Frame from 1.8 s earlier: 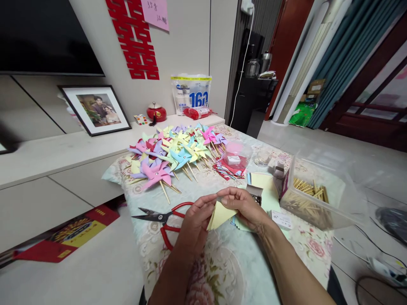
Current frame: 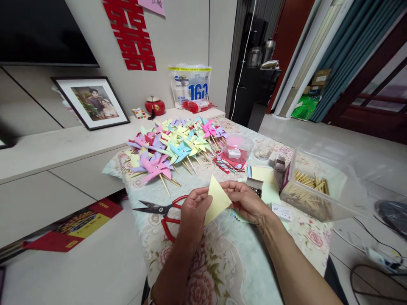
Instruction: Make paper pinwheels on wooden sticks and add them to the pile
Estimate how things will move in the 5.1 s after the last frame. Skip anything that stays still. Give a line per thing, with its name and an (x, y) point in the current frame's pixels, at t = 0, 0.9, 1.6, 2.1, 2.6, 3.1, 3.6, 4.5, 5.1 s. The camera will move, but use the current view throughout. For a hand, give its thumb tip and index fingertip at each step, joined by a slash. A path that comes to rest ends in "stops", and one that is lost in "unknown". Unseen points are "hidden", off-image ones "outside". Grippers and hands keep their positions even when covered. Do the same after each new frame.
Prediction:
yellow paper square with slits: (217, 200) (218, 191) (213, 196) (220, 202) (219, 202) (220, 203) stops
left hand: (214, 196)/(210, 190) (221, 200)/(216, 185) (204, 192)/(205, 197) (209, 193)/(209, 194) (207, 193)/(205, 193) (206, 192)/(204, 194) stops

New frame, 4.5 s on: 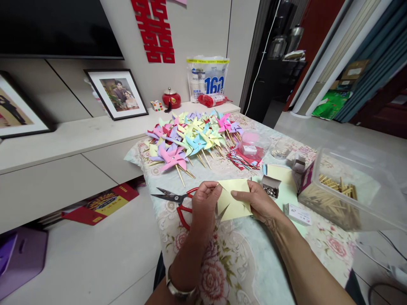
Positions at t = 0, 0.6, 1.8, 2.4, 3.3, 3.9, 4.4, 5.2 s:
yellow paper square with slits: (233, 199) (235, 200) (237, 200) (239, 198) (235, 207) (246, 208) (246, 211) (245, 212)
left hand: (224, 186)/(218, 187) (224, 186)/(218, 186) (226, 190)/(222, 185) (228, 190)/(222, 187) (230, 189)/(226, 190) (247, 183)/(243, 186) (247, 185)/(241, 189) (241, 188)/(239, 191)
right hand: (230, 194)/(228, 187) (232, 194)/(227, 186) (235, 195)/(228, 188) (236, 193)/(229, 184) (249, 178)/(246, 163) (247, 185)/(243, 175) (245, 186)/(244, 183) (244, 185)/(243, 185)

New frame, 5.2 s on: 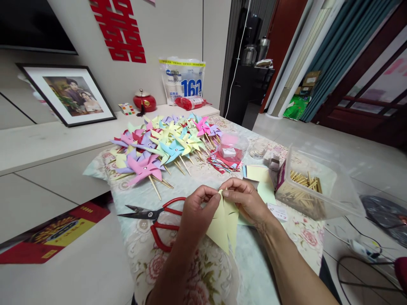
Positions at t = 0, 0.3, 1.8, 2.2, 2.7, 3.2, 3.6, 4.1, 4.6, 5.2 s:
right hand: (222, 193)/(221, 192) (221, 193)/(221, 192) (220, 194)/(222, 194) (221, 195)/(222, 194) (221, 195)/(222, 193) (220, 196)/(219, 187) (221, 195)/(219, 175) (218, 201)/(216, 178) (219, 207)/(212, 181) (219, 208)/(212, 182)

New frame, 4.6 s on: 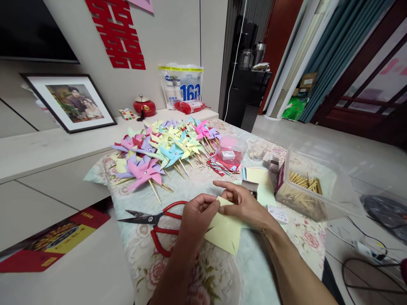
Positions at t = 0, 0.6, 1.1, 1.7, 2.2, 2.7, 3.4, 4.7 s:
yellow paper square with slits: (225, 227) (224, 228) (226, 229) (225, 229) (226, 229) (222, 223) (220, 201) (218, 190)
left hand: (221, 202)/(219, 204) (221, 201)/(218, 204) (221, 200)/(218, 204) (220, 200)/(218, 205) (219, 197)/(217, 206) (213, 193)/(214, 194) (220, 197)/(218, 193) (219, 195)/(216, 187)
right hand: (219, 211)/(212, 184) (218, 211)/(212, 185) (218, 212)/(211, 186) (217, 212)/(210, 187) (217, 212)/(211, 188) (218, 211)/(213, 188) (225, 191)/(223, 177) (224, 189)/(225, 176)

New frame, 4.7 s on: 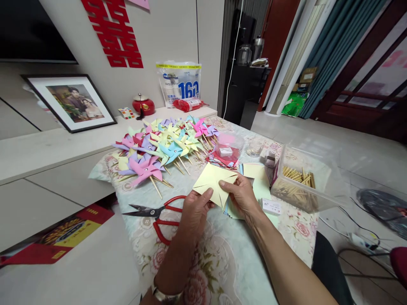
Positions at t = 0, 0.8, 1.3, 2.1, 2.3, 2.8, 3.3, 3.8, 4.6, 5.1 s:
yellow paper square with slits: (215, 184) (214, 177) (202, 183) (202, 184) (202, 184) (203, 184) (204, 184) (204, 185) (207, 187) (212, 195)
left hand: (215, 189)/(213, 182) (218, 192)/(211, 182) (203, 184)/(200, 179) (204, 186)/(199, 181) (206, 186)/(201, 179) (208, 187)/(203, 180) (207, 186)/(203, 184) (208, 187)/(204, 185) (210, 190)/(205, 185) (217, 197)/(213, 191)
right hand: (220, 183)/(222, 171) (227, 183)/(219, 176) (211, 195)/(207, 177) (216, 195)/(203, 195) (211, 197)/(204, 200) (209, 198)/(208, 201) (211, 195)/(213, 198) (212, 195)/(215, 198) (225, 179)/(225, 171) (220, 190)/(220, 167)

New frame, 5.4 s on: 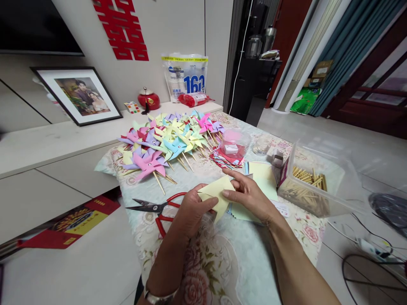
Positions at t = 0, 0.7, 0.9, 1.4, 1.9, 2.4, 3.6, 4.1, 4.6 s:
yellow paper square with slits: (218, 195) (216, 191) (215, 187) (213, 189) (212, 189) (213, 191) (204, 187) (205, 186) (209, 186)
left hand: (220, 198)/(216, 191) (217, 191)/(213, 184) (216, 190)/(217, 181) (212, 187)/(213, 183) (211, 188)/(212, 184) (213, 188)/(213, 181) (207, 187)/(207, 180) (209, 188)/(208, 183) (212, 190)/(212, 184)
right hand: (223, 192)/(221, 170) (219, 192)/(222, 165) (215, 188)/(222, 164) (251, 188)/(247, 192) (260, 194)/(259, 200) (228, 169)/(228, 159) (217, 194)/(208, 196) (212, 195)/(213, 200) (216, 193)/(218, 199)

